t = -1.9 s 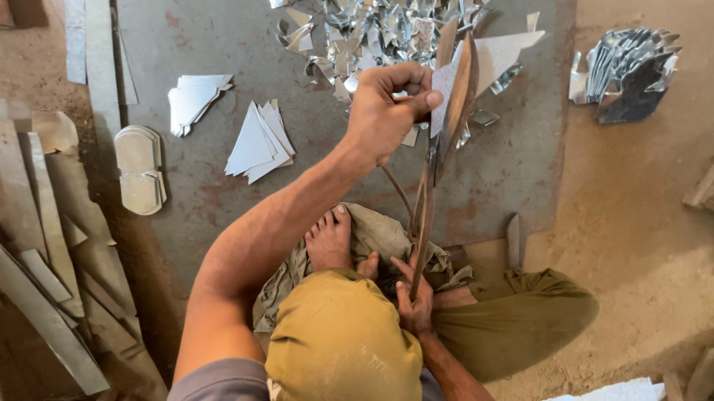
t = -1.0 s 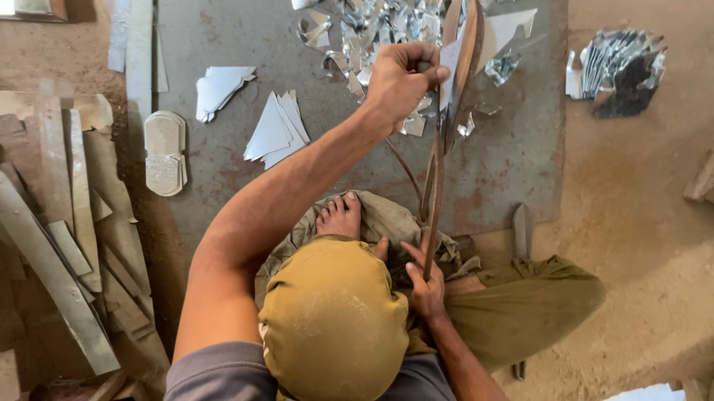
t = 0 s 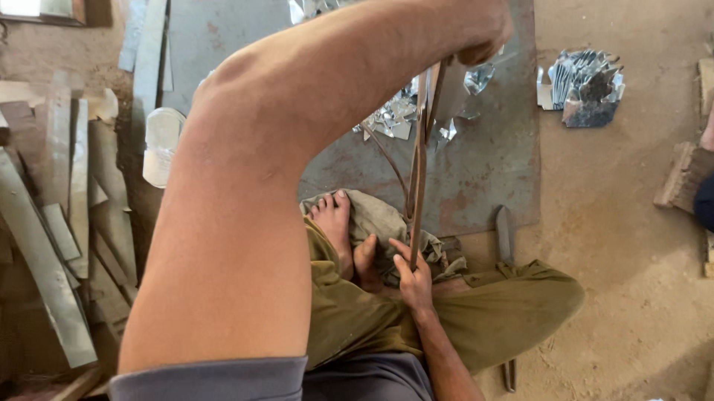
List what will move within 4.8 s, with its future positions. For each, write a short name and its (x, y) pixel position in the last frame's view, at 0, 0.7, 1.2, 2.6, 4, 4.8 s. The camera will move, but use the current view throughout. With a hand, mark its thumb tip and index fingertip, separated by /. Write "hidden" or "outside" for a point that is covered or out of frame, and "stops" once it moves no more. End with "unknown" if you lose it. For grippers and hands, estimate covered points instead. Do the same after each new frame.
large rusty metal shears: (423, 125) (423, 130) (420, 130) (420, 134) (412, 100) (412, 100)
notched triangular sheet-metal piece: (450, 89) (453, 104) (452, 104) (458, 113) (315, 166) (253, 105)
left hand: (461, 64)/(467, 64) (465, 75)/(471, 74) (462, 81)/(470, 78) (459, 110)/(472, 93) (322, 185)/(320, 185) (315, 186)/(333, 175)
right hand: (397, 256)/(393, 241) (399, 266)/(391, 249) (398, 255)/(398, 235) (396, 259)/(390, 247) (349, 217)/(346, 216) (362, 193)/(346, 197)

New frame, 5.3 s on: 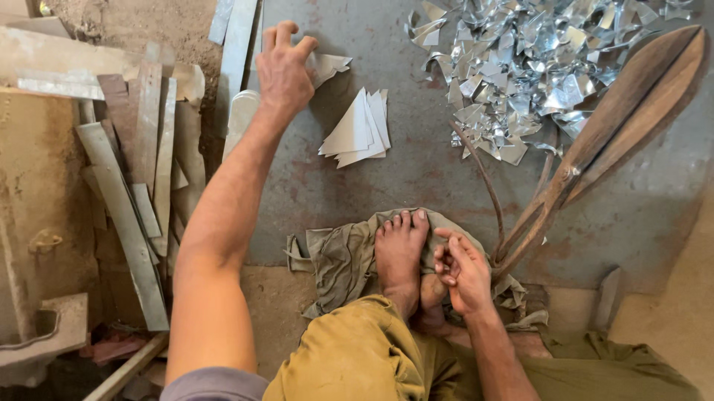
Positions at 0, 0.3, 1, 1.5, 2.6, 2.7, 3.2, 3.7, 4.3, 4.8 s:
overlapping triangular sheet-metal blanks: (349, 130) (349, 130) (358, 126) (413, 226) (437, 227) (431, 216) hidden hidden (447, 230) (436, 224)
left hand: (315, 69)/(321, 37) (322, 84)/(328, 43) (375, 136)/(346, 109) (426, 190)/(431, 203) (450, 207)/(449, 206) (447, 198)/(444, 198) unknown
right hand: (457, 240)/(440, 234) (451, 248)/(438, 240) (455, 258)/(444, 249) (422, 265)/(438, 235) (428, 256)/(450, 229) (423, 246)/(441, 218) outside (520, 183)/(549, 163) (433, 256)/(456, 232) (453, 246)/(459, 219)

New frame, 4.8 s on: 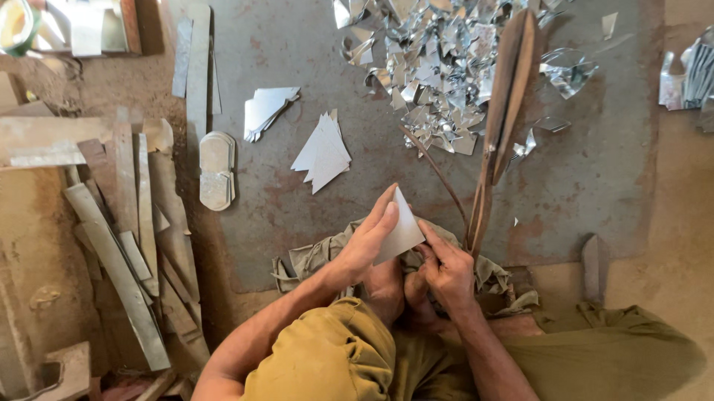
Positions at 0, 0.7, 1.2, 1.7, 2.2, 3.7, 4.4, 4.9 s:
large rusty metal shears: (491, 153) (491, 153) (491, 153) (491, 153) (498, 159) (499, 168) (493, 160) (493, 160)
overlapping triangular sheet-metal blanks: (402, 228) (413, 221) (420, 220) (429, 204) (453, 71) (493, 102) (488, 181) (486, 226)
left hand: (390, 204)/(397, 185) (408, 213)/(406, 173) (417, 212)/(415, 172) (430, 234)/(421, 153) (453, 107)/(435, 6) (490, 135)/(500, 31) (437, 304)/(514, 281) (457, 223)/(461, 219)
right hand: (424, 247)/(423, 220) (432, 241)/(431, 217) (437, 245)/(437, 217) (449, 234)/(450, 206) (452, 313)/(465, 301) (453, 306)/(455, 284) (459, 285)/(461, 273) (490, 234)/(491, 223)

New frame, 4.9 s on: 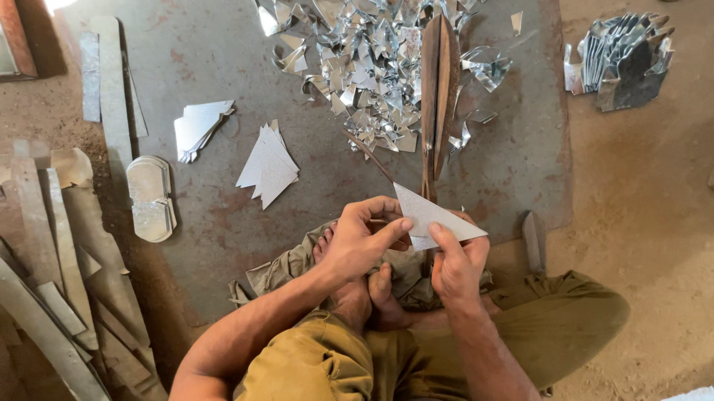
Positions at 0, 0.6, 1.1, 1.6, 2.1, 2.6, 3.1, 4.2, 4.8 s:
overlapping triangular sheet-metal blanks: (433, 219) outside (454, 102) (455, 99) (455, 108) (452, 113) (452, 117) (329, 224) (323, 217)
left hand: (406, 220)/(409, 216) outside (416, 82)/(426, 71) (424, 77)/(424, 74) (428, 86)/(421, 76) (418, 96)/(422, 90) (424, 100)/(424, 92) (314, 242)/(316, 234) (290, 233)/(288, 225)
right hand: (438, 226)/(437, 215) (403, 293)/(421, 269) (410, 297)/(405, 287) (411, 274)/(418, 249) (419, 262)/(436, 236) (409, 284)/(415, 272) (405, 288)/(414, 269) (326, 246)/(324, 242) (337, 223)/(334, 204)

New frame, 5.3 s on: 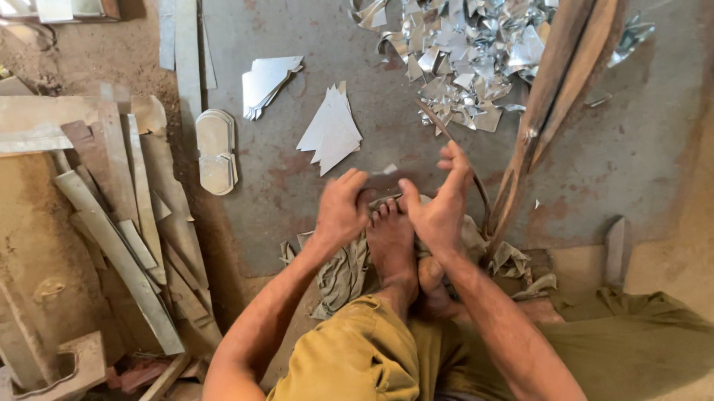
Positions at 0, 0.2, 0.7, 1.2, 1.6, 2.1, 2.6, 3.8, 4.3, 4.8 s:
overlapping triangular sheet-metal blanks: (382, 184) (380, 174) (382, 128) (381, 127) (397, 182) (390, 156) (431, 166) (435, 178) (439, 151) outside
left hand: (372, 193)/(369, 190) (361, 174)/(367, 158) (400, 145)/(362, 93) (373, 161)/(337, 108) (392, 173)/(394, 165) (375, 149)/(382, 144) (426, 161)/(430, 152) (432, 181)/(428, 165) (435, 146)/(431, 134) outside
right hand: (405, 183)/(421, 163) (391, 182)/(395, 180) (391, 145)/(398, 148) (392, 138)/(398, 148) (399, 174)/(397, 178) (422, 183)/(427, 160) (440, 227)/(479, 159) (447, 236)/(473, 165) (488, 185)/(496, 171) (463, 298)/(479, 279)

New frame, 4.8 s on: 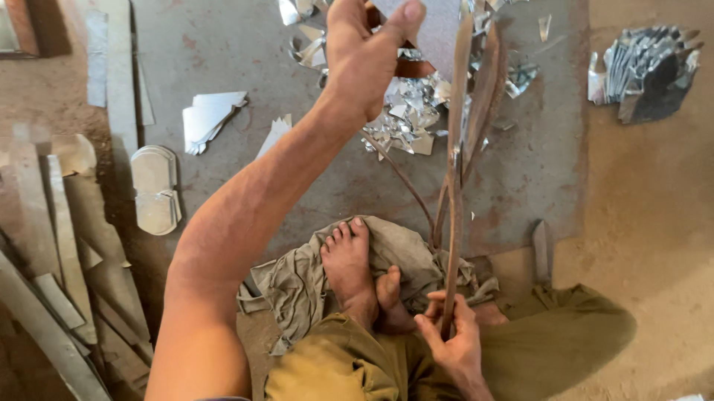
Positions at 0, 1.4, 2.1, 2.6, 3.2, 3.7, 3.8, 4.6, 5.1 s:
large rusty metal shears: (455, 156) (445, 169) (448, 156) (446, 158) stops
overlapping triangular sheet-metal blanks: (433, 31) (439, 78) (450, 95) (448, 108) (450, 103) (433, 128) (433, 127) (433, 131) (431, 140)
left hand: (417, 4)/outside (443, 79)/(432, 62) (450, 80)/(450, 68) (454, 99)/(453, 102) (455, 96)/(466, 86) (431, 126)/(432, 109) (431, 124)/(431, 107) (433, 128)/(433, 115) (432, 137)/(432, 124)
right hand: (417, 311)/(429, 290) (421, 295)/(438, 257) (426, 281)/(422, 265) (420, 290)/(416, 267) (424, 299)/(414, 277) (424, 289)/(419, 264) (424, 290)/(418, 265) (422, 287)/(413, 273) (424, 304)/(412, 290)

